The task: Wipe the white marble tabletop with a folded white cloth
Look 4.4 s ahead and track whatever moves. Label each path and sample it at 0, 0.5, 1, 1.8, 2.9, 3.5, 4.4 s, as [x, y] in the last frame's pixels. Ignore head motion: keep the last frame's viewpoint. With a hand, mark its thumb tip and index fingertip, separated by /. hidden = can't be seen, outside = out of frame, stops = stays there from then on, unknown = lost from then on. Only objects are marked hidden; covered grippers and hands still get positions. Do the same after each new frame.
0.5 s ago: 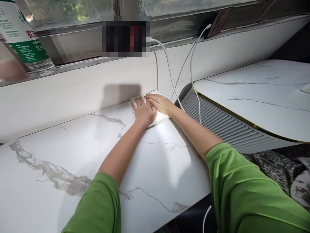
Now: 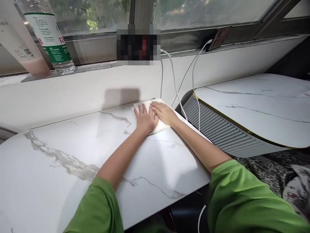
folded white cloth: [152, 117] [156, 175] [134, 127] [126, 144] [103, 126] [92, 162] [63, 143]
left hand: [155, 115]/[151, 106] [167, 175]/[158, 152] [137, 123]/[135, 114] [129, 140]/[129, 128] [101, 120]/[103, 111] [91, 161]/[95, 146] [61, 142]/[67, 131]
right hand: [152, 108]/[148, 105] [159, 163]/[150, 147] [134, 117]/[129, 114] [128, 135]/[123, 127] [103, 118]/[100, 110] [93, 159]/[91, 143] [63, 140]/[62, 130]

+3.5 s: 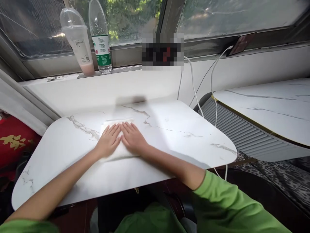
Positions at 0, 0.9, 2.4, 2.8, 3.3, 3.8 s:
folded white cloth: [120, 138] [96, 124] [69, 162] [78, 127] [68, 135] [45, 188]
left hand: [120, 137]/[122, 127] [96, 123]/[99, 116] [69, 159]/[74, 144] [74, 120]/[79, 116] [65, 129]/[71, 124] [42, 181]/[50, 164]
right hand: [122, 136]/[120, 125] [97, 122]/[96, 115] [70, 158]/[70, 143] [75, 123]/[76, 115] [67, 132]/[68, 123] [42, 189]/[45, 166]

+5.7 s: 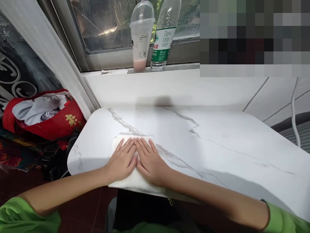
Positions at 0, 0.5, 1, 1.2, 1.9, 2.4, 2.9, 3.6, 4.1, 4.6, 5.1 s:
folded white cloth: [134, 162] [132, 115] [137, 119] [147, 133] [159, 131] [156, 116] [192, 153] [193, 131] [185, 115] [216, 152] [270, 186]
left hand: [136, 155]/[140, 145] [132, 110]/[136, 106] [138, 117]/[140, 111] [148, 132]/[149, 122] [162, 127]/[162, 119] [157, 112]/[159, 107] [202, 153]/[196, 139] [202, 129]/[200, 121] [191, 111]/[192, 107] [234, 154]/[225, 139] [290, 194]/[275, 169]
right hand: [137, 158]/[133, 142] [134, 111]/[131, 105] [140, 115]/[136, 109] [151, 129]/[146, 120] [164, 126]/[156, 117] [161, 111]/[155, 106] [203, 149]/[191, 136] [199, 124]/[189, 120] [192, 109]/[184, 108] [230, 146]/[217, 138] [278, 175]/[259, 164]

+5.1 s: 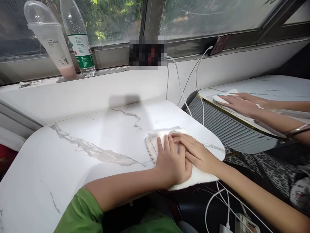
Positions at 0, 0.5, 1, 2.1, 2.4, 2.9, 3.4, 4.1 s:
folded white cloth: [178, 157] [145, 113] [151, 117] [169, 115] [158, 107] [161, 120] [168, 154] [143, 120]
left hand: [187, 158]/[179, 143] [148, 109]/[147, 105] [156, 115]/[153, 109] [172, 113]/[170, 106] [161, 103]/[161, 99] [165, 117]/[163, 111] [176, 156]/[171, 141] [148, 117]/[147, 110]
right hand: [179, 148]/[170, 143] [146, 107]/[141, 106] [153, 112]/[147, 108] [171, 109]/[163, 105] [160, 100]/[154, 97] [164, 114]/[158, 109] [174, 148]/[165, 139] [147, 113]/[142, 111]

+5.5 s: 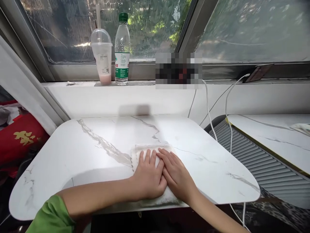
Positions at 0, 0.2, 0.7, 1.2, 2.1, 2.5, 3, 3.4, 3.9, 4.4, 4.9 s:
folded white cloth: [155, 173] [154, 163] [140, 127] [141, 140] [125, 136] [122, 127] [108, 165] [97, 176] [100, 129] [93, 145] [52, 187]
left hand: [166, 175]/[164, 157] [160, 162]/[159, 147] [141, 123]/[142, 119] [144, 137]/[144, 130] [125, 132]/[128, 127] [122, 123]/[125, 120] [107, 162]/[114, 152] [96, 168]/[95, 153] [98, 122]/[100, 118] [90, 139]/[95, 131] [49, 178]/[57, 162]
right hand: [163, 165]/[154, 152] [158, 154]/[150, 146] [143, 121]/[137, 118] [146, 135]/[140, 130] [127, 133]/[124, 125] [125, 124]/[121, 118] [111, 166]/[105, 152] [100, 169]/[93, 157] [101, 123]/[100, 120] [92, 141]/[92, 133] [43, 191]/[52, 167]

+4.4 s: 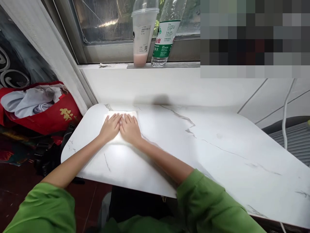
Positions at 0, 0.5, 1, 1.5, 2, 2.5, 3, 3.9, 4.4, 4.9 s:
folded white cloth: [121, 127] [90, 156] [102, 120] [104, 112] [97, 149] [120, 136] [124, 111] [141, 171] [149, 121] [152, 114]
left hand: [118, 122]/[123, 115] [88, 149]/[92, 137] [101, 114]/[104, 109] [101, 109]/[105, 104] [94, 142]/[100, 132] [117, 132]/[121, 123] [124, 103]/[127, 102] [145, 166]/[149, 146] [153, 114]/[156, 108] [153, 106]/[156, 105]
right hand: [121, 124]/[120, 117] [85, 158]/[89, 141] [99, 119]/[102, 111] [102, 112]/[104, 105] [95, 150]/[97, 135] [120, 135]/[119, 124] [126, 106]/[124, 103] [143, 173]/[136, 152] [151, 119]/[148, 109] [154, 110]/[151, 104]

